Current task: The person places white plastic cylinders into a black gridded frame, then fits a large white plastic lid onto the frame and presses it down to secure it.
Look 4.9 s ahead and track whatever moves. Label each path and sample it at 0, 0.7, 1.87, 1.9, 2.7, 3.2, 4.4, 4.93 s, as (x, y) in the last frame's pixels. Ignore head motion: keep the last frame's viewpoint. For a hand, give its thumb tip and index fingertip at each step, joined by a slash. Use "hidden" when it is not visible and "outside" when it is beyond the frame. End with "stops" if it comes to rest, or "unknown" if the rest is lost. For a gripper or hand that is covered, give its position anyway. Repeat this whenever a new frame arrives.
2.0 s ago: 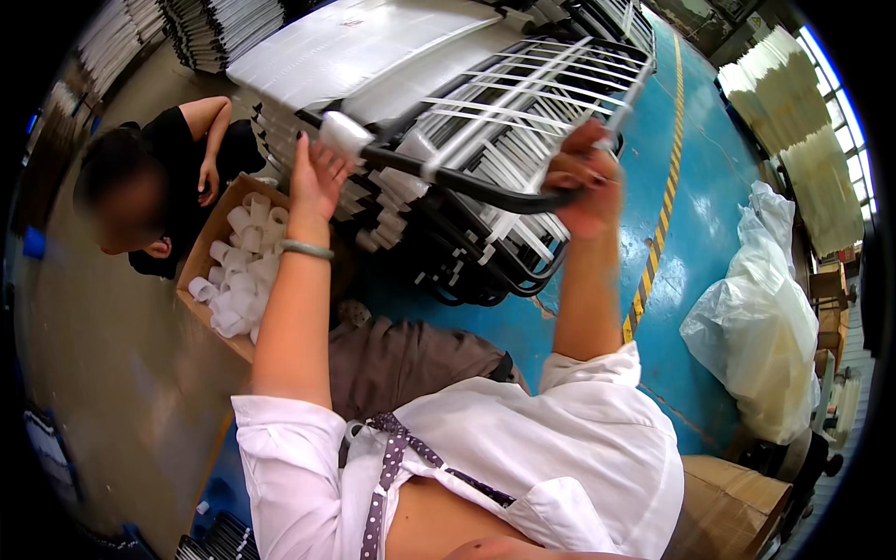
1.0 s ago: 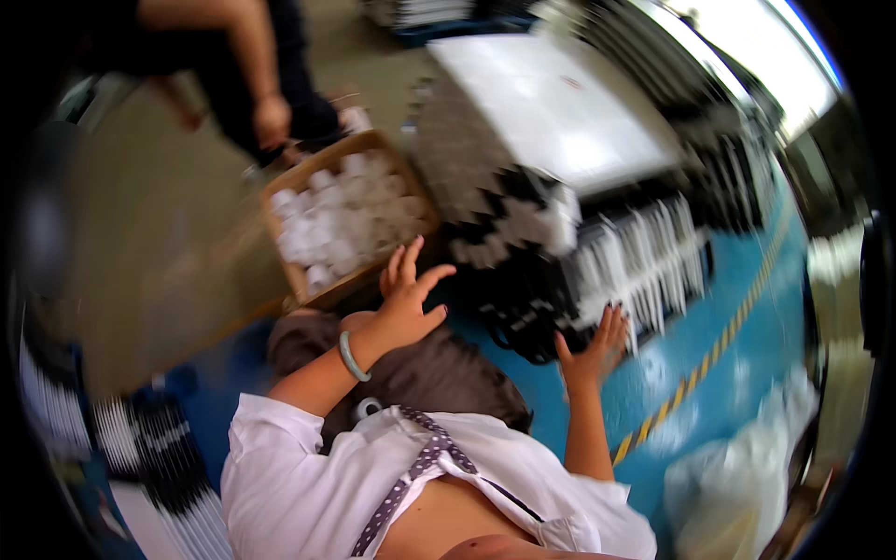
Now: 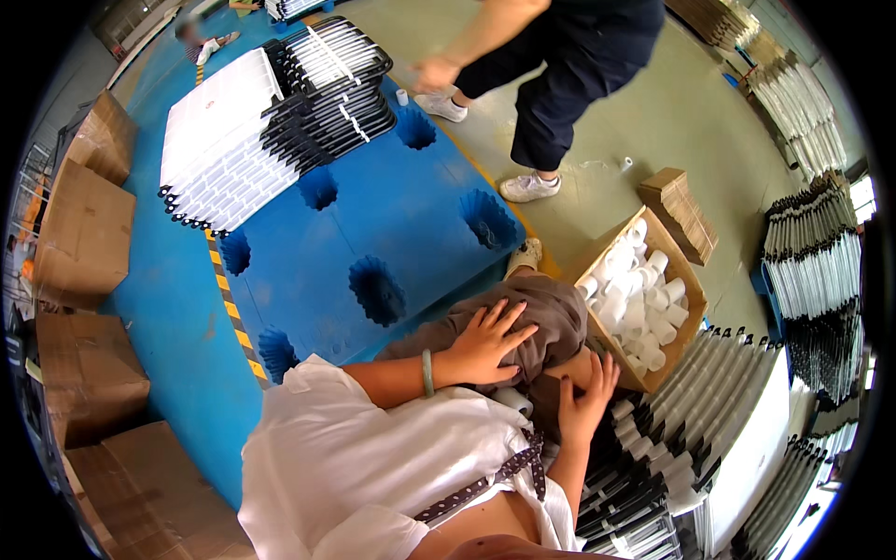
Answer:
left hand: (513, 366)/(535, 327) (524, 361)/(547, 321) (377, 199)/(367, 188) (377, 197)/(367, 186) (381, 170)/(377, 160) (459, 295)/(461, 285) (389, 273)/(407, 299) (431, 285)/(449, 297)
right hand: (572, 380)/(597, 354) (567, 371)/(582, 358) (499, 303)/(504, 282) (498, 302)/(503, 281) (470, 265)/(473, 251) (482, 284)/(486, 268) (510, 328)/(509, 302) (534, 327)/(542, 303)

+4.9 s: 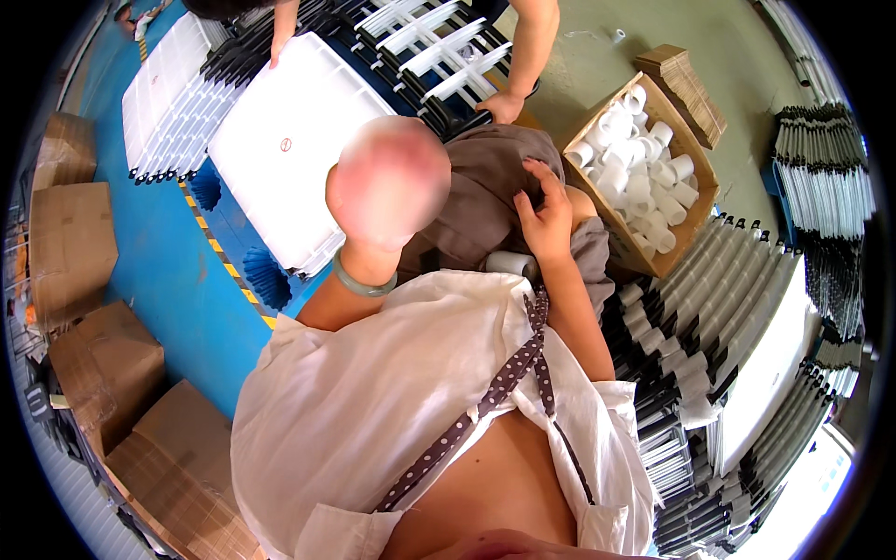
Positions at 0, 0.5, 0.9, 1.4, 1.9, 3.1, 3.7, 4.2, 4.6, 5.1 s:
left hand: (364, 156)/(388, 166) (374, 231)/(351, 192) (363, 229)/(351, 197) (367, 227)/(353, 196) (369, 227)/(356, 201) (391, 224)/(363, 198) (385, 224)/(365, 196) (383, 222)/(362, 197) (371, 193)/(367, 170) outside
right hand: (518, 197)/(524, 169) (520, 188)/(561, 154) (508, 189)/(531, 149) (485, 188)/(516, 144) (482, 196)/(496, 155) (494, 197)/(505, 158) (496, 193)/(506, 157) (501, 177)/(527, 136) (506, 182)/(525, 142) (514, 176)/(527, 139)

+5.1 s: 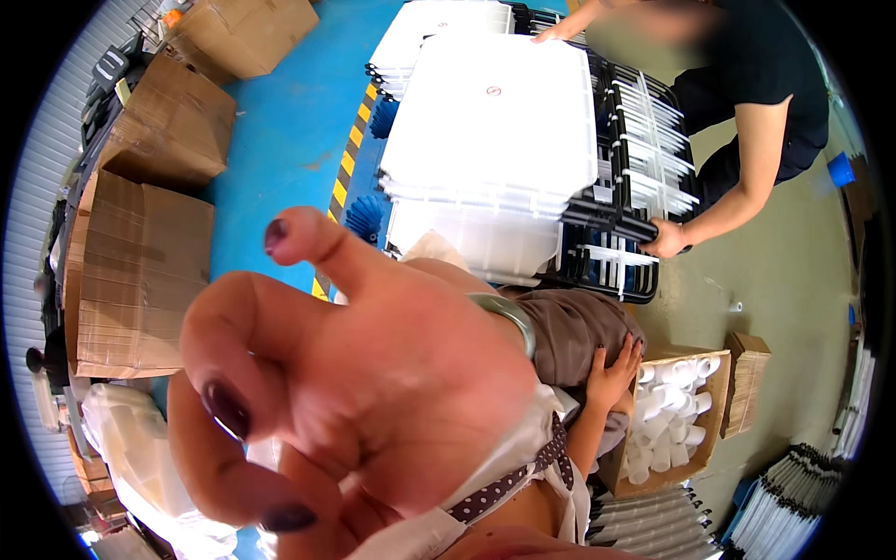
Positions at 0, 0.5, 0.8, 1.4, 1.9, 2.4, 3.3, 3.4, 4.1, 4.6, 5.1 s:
left hand: outside (294, 537)/outside (279, 516)/(238, 548) (280, 505)/(242, 530) (270, 490)/(232, 509) (279, 480)/(247, 500) (285, 475)/(254, 495) (286, 484)/(260, 509) (347, 519)/(338, 559) (600, 482)/(641, 517) (595, 517)/(620, 548)

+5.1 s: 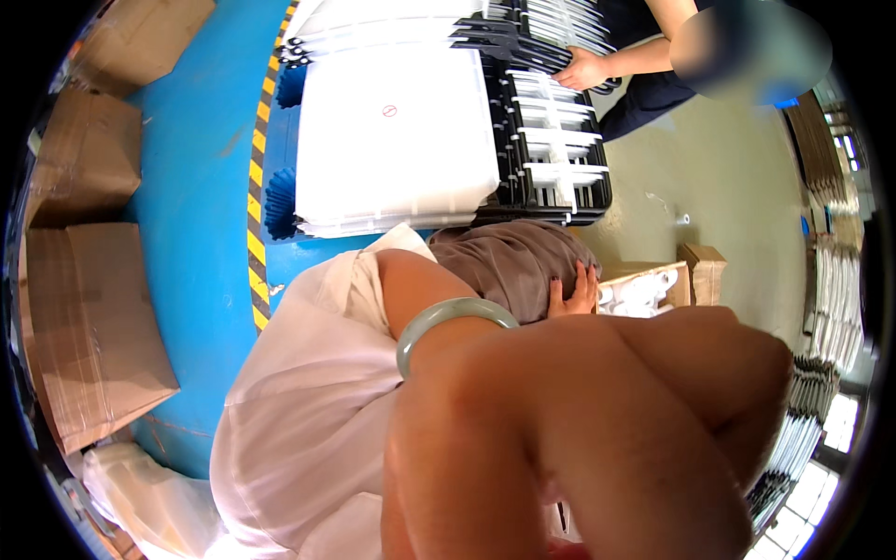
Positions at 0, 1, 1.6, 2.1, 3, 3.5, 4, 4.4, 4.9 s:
left hand: (623, 505)/(661, 535) (602, 500)/(627, 537) (610, 497)/(631, 529) (632, 469)/(650, 498) (619, 179)/(635, 187) (623, 191)/(648, 204) (697, 361)/(683, 362) (652, 552)/(591, 484) (646, 543)/(595, 486)

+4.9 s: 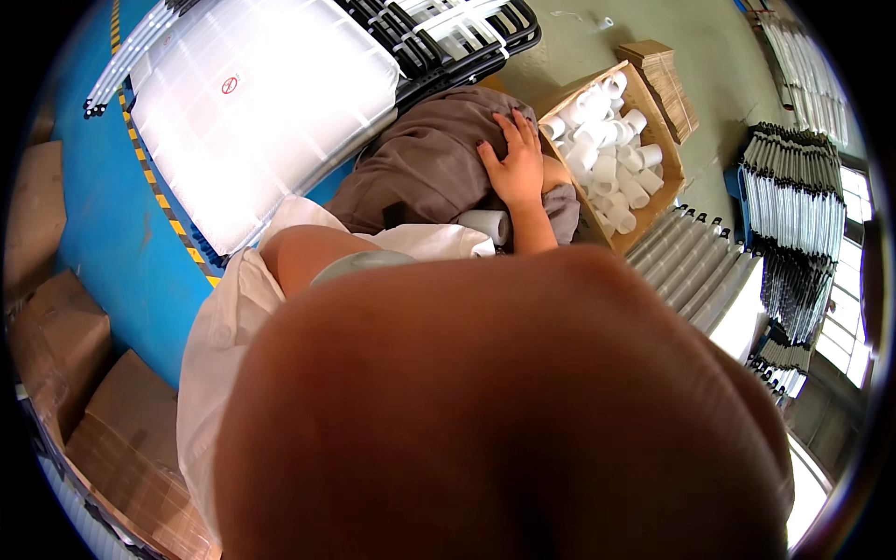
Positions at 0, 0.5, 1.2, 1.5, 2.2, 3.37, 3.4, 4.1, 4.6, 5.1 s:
left hand: outside/(495, 540) outside/(534, 534) outside/(548, 553) (659, 540)/(563, 481) outside/(555, 519) outside/(598, 509) (618, 559)/(601, 509) (640, 536)/(625, 484) (618, 559)/(621, 503) outside/(618, 505)
right hand: (483, 144)/(499, 117) (484, 142)/(499, 113) (464, 138)/(478, 107) unknown

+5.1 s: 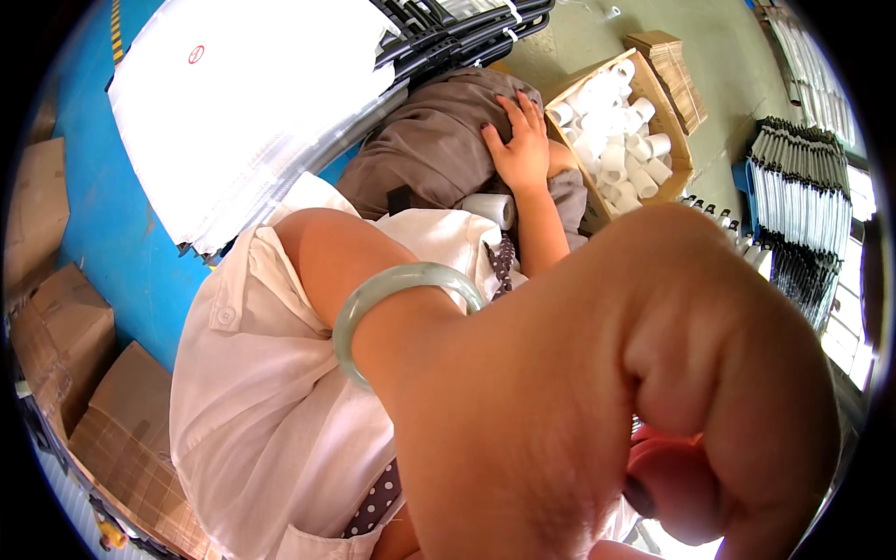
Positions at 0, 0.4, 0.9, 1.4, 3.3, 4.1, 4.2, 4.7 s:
left hand: outside/(637, 509) outside/(624, 487) outside outside outside outside outside outside

